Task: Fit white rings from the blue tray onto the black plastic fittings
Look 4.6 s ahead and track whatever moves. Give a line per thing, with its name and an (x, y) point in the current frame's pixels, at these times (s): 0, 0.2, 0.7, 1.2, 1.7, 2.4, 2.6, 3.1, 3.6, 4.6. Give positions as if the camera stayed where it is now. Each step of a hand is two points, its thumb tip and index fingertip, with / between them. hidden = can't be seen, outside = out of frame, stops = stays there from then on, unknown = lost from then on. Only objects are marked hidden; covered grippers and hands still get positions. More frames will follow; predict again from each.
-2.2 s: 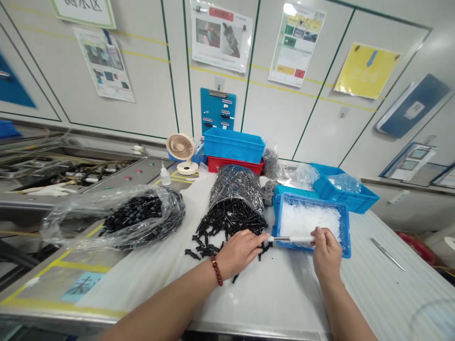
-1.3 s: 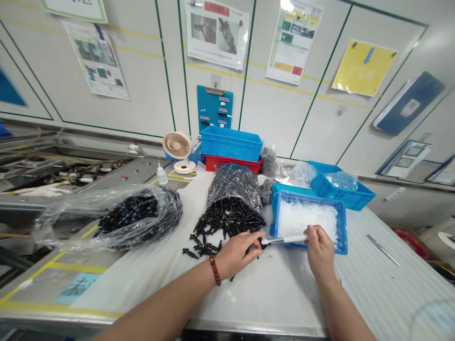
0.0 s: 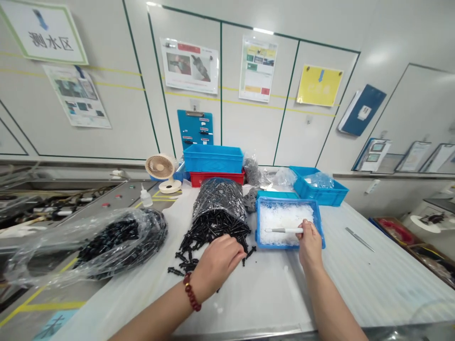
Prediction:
white pen-shaped tool with metal tip: (290, 230) (297, 227) (299, 226) (283, 247) outside (321, 334) (312, 304) (311, 288) (302, 277) outside
left hand: (245, 251)/(240, 257) (259, 241)/(250, 244) (266, 217)/(271, 214) (266, 257)/(255, 259) outside outside outside outside outside outside
right hand: (305, 218)/(300, 229) (316, 218)/(311, 228) (319, 219)/(312, 228) (306, 234)/(299, 245) outside outside/(338, 338) (345, 321)/(328, 303) (334, 293)/(325, 287) (319, 273)/(313, 279) (261, 338)/outside

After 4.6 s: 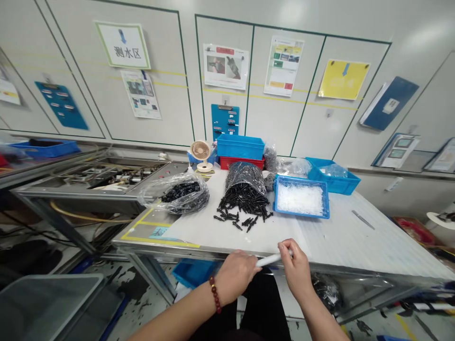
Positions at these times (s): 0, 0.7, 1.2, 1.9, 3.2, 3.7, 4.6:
white pen-shaped tool with metal tip: (271, 259) (266, 198) (260, 204) (259, 211) (258, 214) (258, 215) (258, 208)
handful of black plastic fittings: hidden (252, 212) (244, 202) (249, 208) (249, 212) (247, 211) (245, 221)
left hand: (260, 265)/(254, 271) (252, 216)/(253, 216) (247, 201)/(247, 202) (249, 207)/(250, 209) (250, 210)/(253, 212) (249, 211)/(252, 212) (246, 222)/(244, 222)
right hand: (279, 244)/(279, 250) (264, 199)/(260, 198) (259, 203)/(261, 211) (257, 211)/(261, 215) (255, 214)/(259, 218) (255, 214)/(260, 217) (258, 209)/(257, 211)

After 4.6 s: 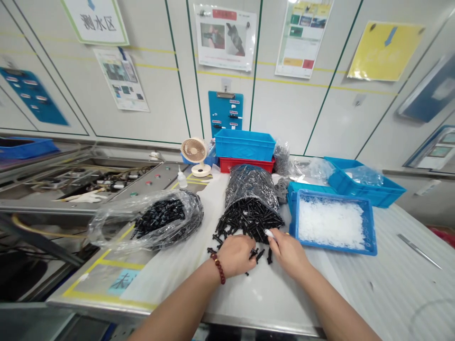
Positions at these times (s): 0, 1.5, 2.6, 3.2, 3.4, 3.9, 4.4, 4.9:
white pen-shaped tool with metal tip: (270, 234) (268, 245) (268, 244) (267, 243) (268, 244) (269, 243) (269, 244) (273, 240)
handful of black plastic fittings: (252, 254) (254, 240) (252, 239) (252, 239) (252, 239) (252, 239) (253, 240) (251, 235)
left hand: (253, 256)/(251, 254) (258, 244)/(260, 245) (257, 240)/(261, 241) (258, 240)/(261, 241) (258, 240)/(261, 242) (258, 240)/(261, 241) (258, 240)/(262, 241) (256, 236)/(260, 234)
right hand: (270, 236)/(268, 238) (266, 246)/(270, 252) (268, 245)/(269, 250) (267, 245)/(269, 251) (268, 245)/(270, 252) (266, 244)/(271, 252) (265, 244)/(271, 250) (269, 238)/(273, 247)

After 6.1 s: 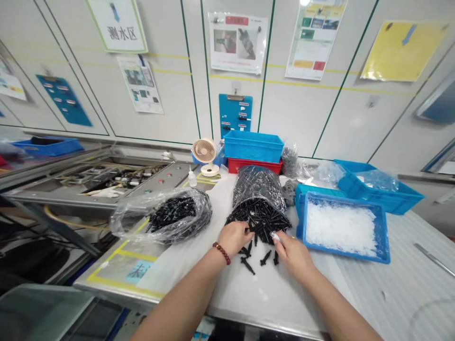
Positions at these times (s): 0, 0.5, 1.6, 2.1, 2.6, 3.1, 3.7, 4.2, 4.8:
white pen-shaped tool with metal tip: (276, 237) (277, 237) (269, 243) (265, 247) (269, 246) (274, 246) (272, 245) (273, 245) (279, 245)
handful of black plastic fittings: (247, 231) (248, 234) hidden hidden (258, 240) (260, 240) (258, 238) stops
right hand: (275, 238)/(275, 244) (276, 239)/(276, 244) (266, 251)/(271, 249) (260, 265)/(268, 257) (264, 254)/(271, 250) (271, 248)/(274, 252) (273, 247)/(273, 250) (273, 247)/(275, 252) (274, 243)/(280, 252)

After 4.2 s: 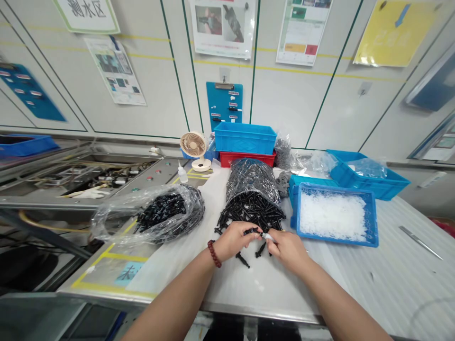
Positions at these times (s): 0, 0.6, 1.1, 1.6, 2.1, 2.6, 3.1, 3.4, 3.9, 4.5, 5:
handful of black plastic fittings: (252, 231) (250, 229) (234, 232) (243, 227) (245, 229) (251, 236) (248, 232) (248, 233) (249, 235) (246, 232) (233, 232)
left hand: (259, 234)/(262, 234) (258, 230)/(260, 226) (242, 237)/(240, 237) (250, 227)/(253, 226) (254, 231)/(255, 232) (256, 240)/(258, 240) (255, 235)/(258, 235) (255, 237)/(258, 237) (256, 238)/(259, 239) (254, 233)/(258, 230) (240, 238)/(233, 238)

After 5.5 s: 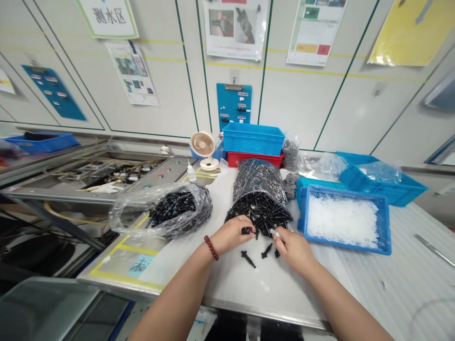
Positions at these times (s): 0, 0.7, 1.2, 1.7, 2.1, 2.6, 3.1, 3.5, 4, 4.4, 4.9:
white pen-shaped tool with metal tip: (276, 233) (273, 236) (271, 239) (269, 240) (272, 242) (270, 240) (270, 238) (273, 240) (275, 241) (280, 235) (282, 233)
handful of black plastic fittings: (247, 230) (249, 228) (252, 230) (255, 234) (257, 236) (255, 233) (253, 231) (254, 233) (255, 234) (252, 228) (250, 224)
left hand: (253, 235)/(254, 236) (257, 230)/(260, 232) (259, 234)/(261, 235) (262, 239)/(263, 237) (263, 241)/(263, 239) (262, 238)/(264, 237) (262, 234)/(266, 237) (263, 236)/(266, 238) (264, 237)/(267, 239) (264, 231)/(262, 231) (267, 233)/(260, 232)
right hand: (275, 236)/(277, 241) (275, 239)/(275, 245) (274, 242)/(273, 246) (271, 243)/(271, 248) (269, 243)/(273, 249) (273, 244)/(270, 246) (273, 242)/(268, 245) (272, 241)/(275, 249) (270, 240)/(277, 250) (274, 234)/(280, 243) (275, 230)/(280, 239)

